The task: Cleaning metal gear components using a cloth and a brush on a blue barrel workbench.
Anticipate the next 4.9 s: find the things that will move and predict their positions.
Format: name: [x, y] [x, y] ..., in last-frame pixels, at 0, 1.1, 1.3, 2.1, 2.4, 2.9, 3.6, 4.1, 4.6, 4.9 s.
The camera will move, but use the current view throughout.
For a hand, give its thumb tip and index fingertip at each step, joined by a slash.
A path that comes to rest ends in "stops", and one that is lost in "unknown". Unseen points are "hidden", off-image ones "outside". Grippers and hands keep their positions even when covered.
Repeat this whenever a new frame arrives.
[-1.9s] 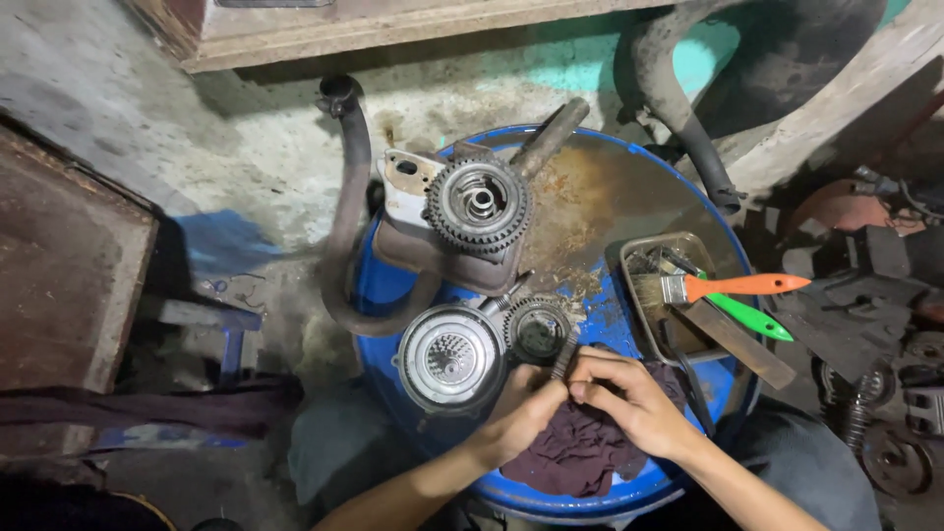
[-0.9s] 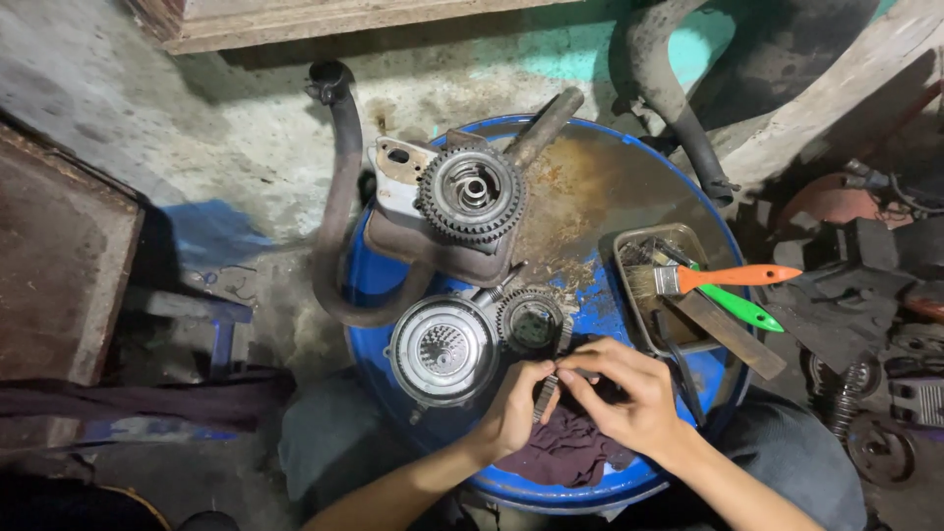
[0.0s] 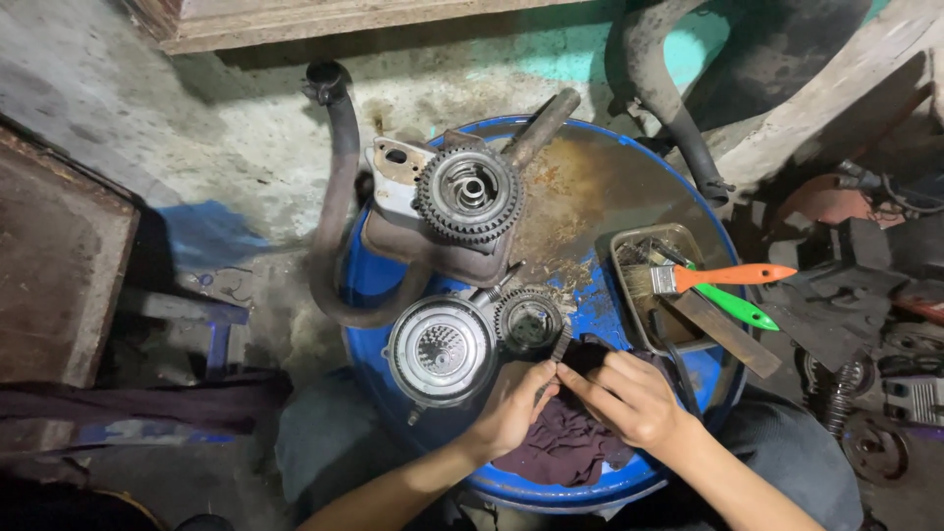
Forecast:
toothed metal gear: [553, 369] [548, 371] [551, 370] [548, 376] [551, 378] [556, 390] [563, 386] [559, 387] [548, 373] [549, 365]
thin dark scraping strip: hidden hidden hidden [577, 347] [554, 357] [601, 377] hidden hidden hidden hidden
left hand: [553, 359]/[535, 404] [536, 357]/[527, 416] [540, 355]/[530, 415] [543, 356]/[548, 406] [543, 355]/[553, 412] [553, 364]/[566, 416] [556, 391]/[565, 434] [554, 383]/[555, 424] [530, 363]/[565, 391] [531, 354]/[554, 381]
right hand: [573, 388]/[565, 367] [557, 395]/[552, 376] [557, 383]/[553, 365] [589, 355]/[587, 343] [565, 370]/[565, 356] [561, 378]/[576, 385] [555, 395]/[577, 443] [560, 389]/[558, 435] [564, 378]/[564, 425] [586, 364]/[603, 399]

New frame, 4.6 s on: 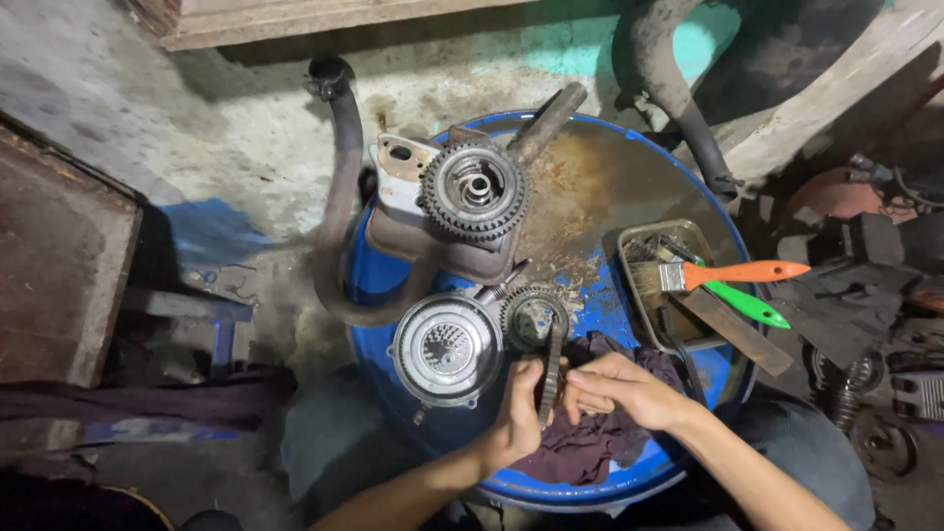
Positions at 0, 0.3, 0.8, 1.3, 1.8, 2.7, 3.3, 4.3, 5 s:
toothed metal gear: [553, 370] [554, 362] [559, 357] [568, 349] [569, 332] [581, 331] stops
left hand: [535, 361]/[570, 389] [535, 351]/[559, 378] [534, 333]/[549, 318] [544, 324]/[553, 379] [558, 294]/[583, 353] [562, 272]/[602, 346] [577, 286]/[594, 357] [597, 302]/[601, 370] [591, 291]/[617, 368]
right hand: [569, 376]/[569, 423] [591, 361]/[609, 396] [571, 349]/[600, 385] [575, 346]/[576, 384] [577, 310]/[609, 345] [568, 304]/[593, 356] [590, 288]/[607, 330] [581, 306]/[615, 355] [599, 304]/[592, 337]

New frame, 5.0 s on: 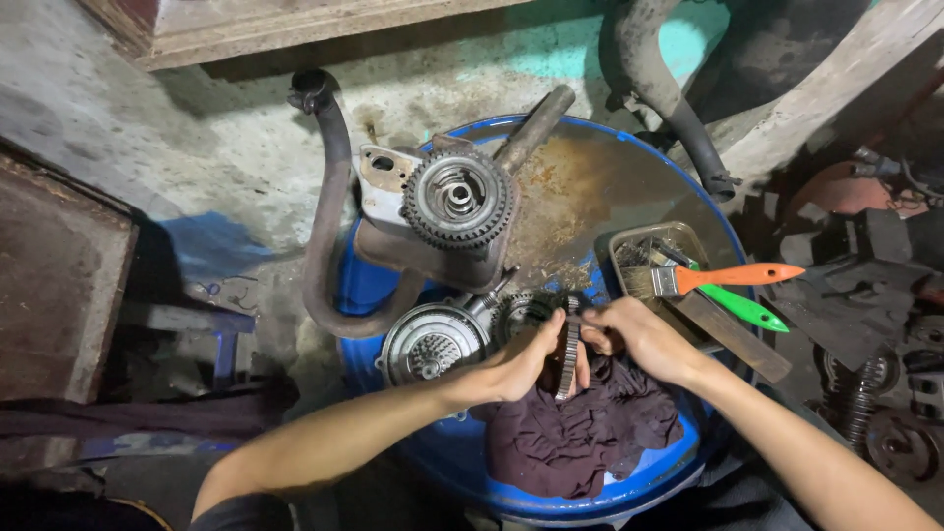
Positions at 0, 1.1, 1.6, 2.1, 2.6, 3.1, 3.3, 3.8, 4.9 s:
left hand: [575, 302]/[604, 381] [573, 324]/[585, 370] [577, 325]/[576, 373] [571, 323]/[575, 364] [580, 325]/[583, 361] [566, 319]/[576, 377] [565, 318]/[571, 380] [556, 304]/[571, 381] [562, 321]/[585, 384]
right hand: [587, 314]/[581, 349] [566, 341]/[581, 373] [574, 329]/[604, 349] [569, 330]/[613, 351] [567, 328]/[619, 353] [565, 331]/[617, 356] [576, 318]/[628, 353] [569, 317]/[613, 342] [557, 321]/[612, 362]

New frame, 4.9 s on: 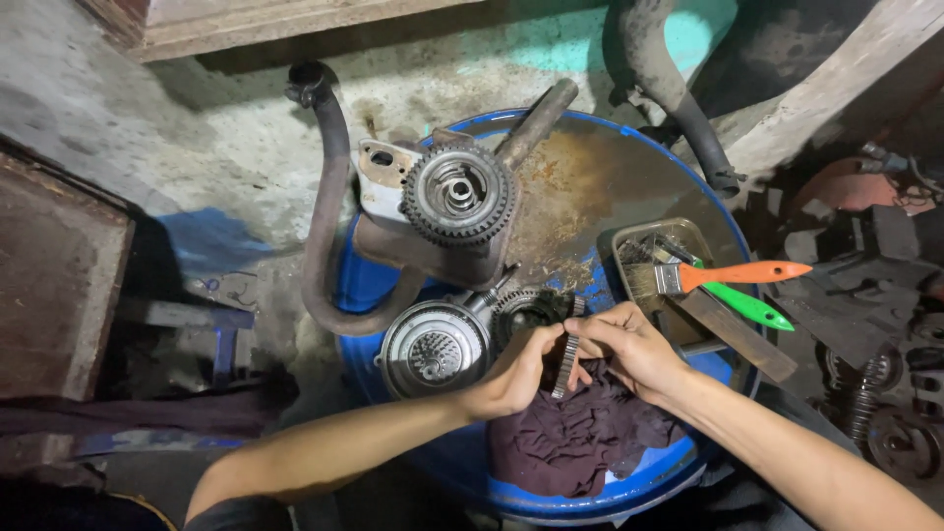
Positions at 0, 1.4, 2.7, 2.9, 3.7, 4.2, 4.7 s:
left hand: [562, 319]/[586, 383] [571, 335]/[583, 314] [560, 342]/[570, 326] [560, 337]/[567, 327] [558, 330]/[569, 330] [556, 335]/[565, 329] [557, 328]/[562, 333]
right hand: [558, 320]/[614, 361] [573, 339]/[592, 368] [572, 333]/[581, 364] [576, 334]/[586, 369] [581, 326]/[615, 364] [566, 338]/[608, 364] [572, 316]/[616, 342]

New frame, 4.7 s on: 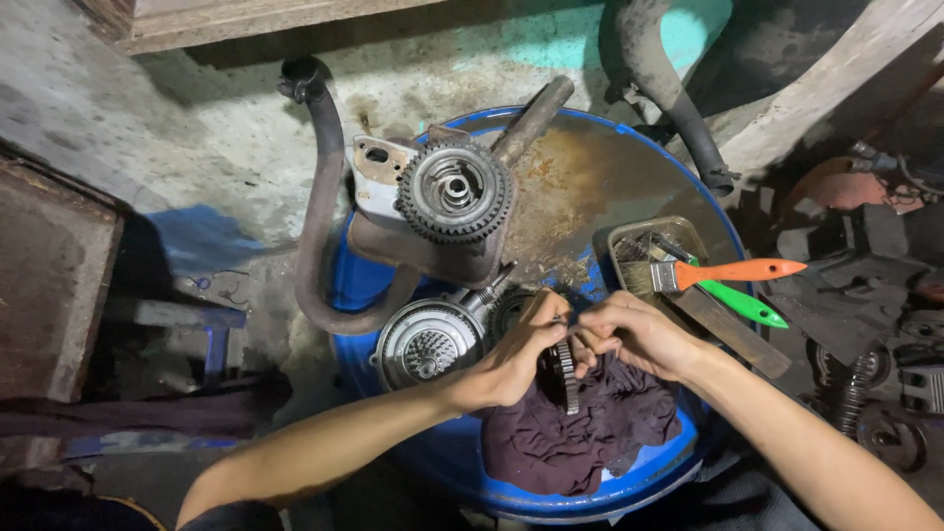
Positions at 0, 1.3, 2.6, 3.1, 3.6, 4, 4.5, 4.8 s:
thin dark scraping strip: [575, 323] [573, 326] hidden [589, 303] stops
left hand: [556, 326]/[560, 331] [552, 328]/[562, 331] [557, 330]/[565, 333] [562, 326]/[563, 338] [558, 332]/[563, 339] [557, 338]/[564, 343] [560, 345]/[561, 355] [561, 343]/[561, 356]
right hand: [570, 314]/[615, 339] [566, 325]/[613, 351] [564, 338]/[609, 358] [586, 310]/[605, 328] [560, 338]/[619, 329] [567, 339]/[631, 328] stops

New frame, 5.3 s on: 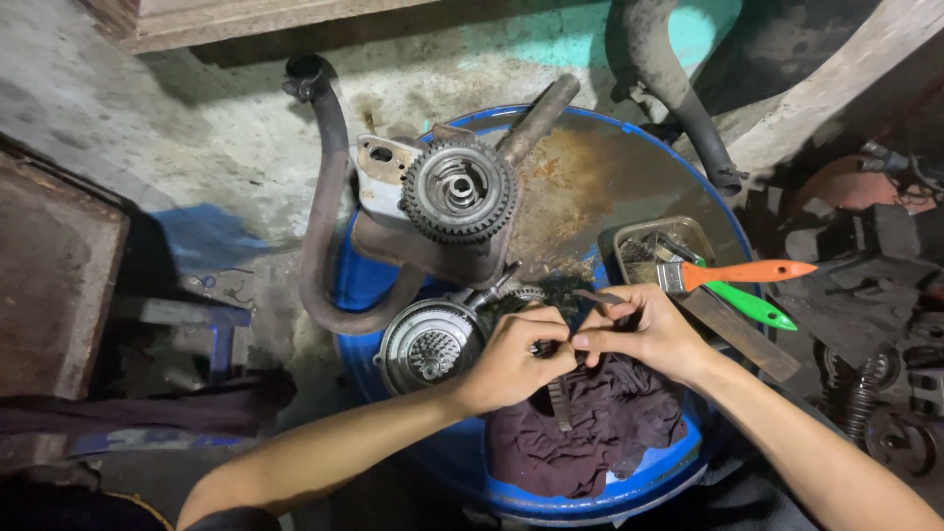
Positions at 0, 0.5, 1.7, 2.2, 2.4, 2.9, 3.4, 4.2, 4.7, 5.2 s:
toothed metal gear: [556, 383] [564, 386] [565, 374] [574, 371] [574, 374] [574, 374] [564, 376] [573, 381] stops
left hand: [577, 348]/[555, 363] [583, 340]/[562, 367] [561, 310]/[606, 318] [559, 326]/[585, 315] [565, 321]/[594, 320] [562, 333]/[571, 332] [556, 333]/[573, 322] [587, 406]/[603, 337] [586, 405]/[582, 359] [586, 402]/[591, 345]
right hand: [569, 347]/[615, 343] [576, 349]/[624, 339] [603, 290]/[582, 294] [577, 322]/[573, 318] [579, 328]/[575, 327] [582, 363]/[577, 347] [580, 357]/[562, 348] [593, 336]/[571, 328] [585, 352]/[561, 324] [585, 371]/[560, 339]

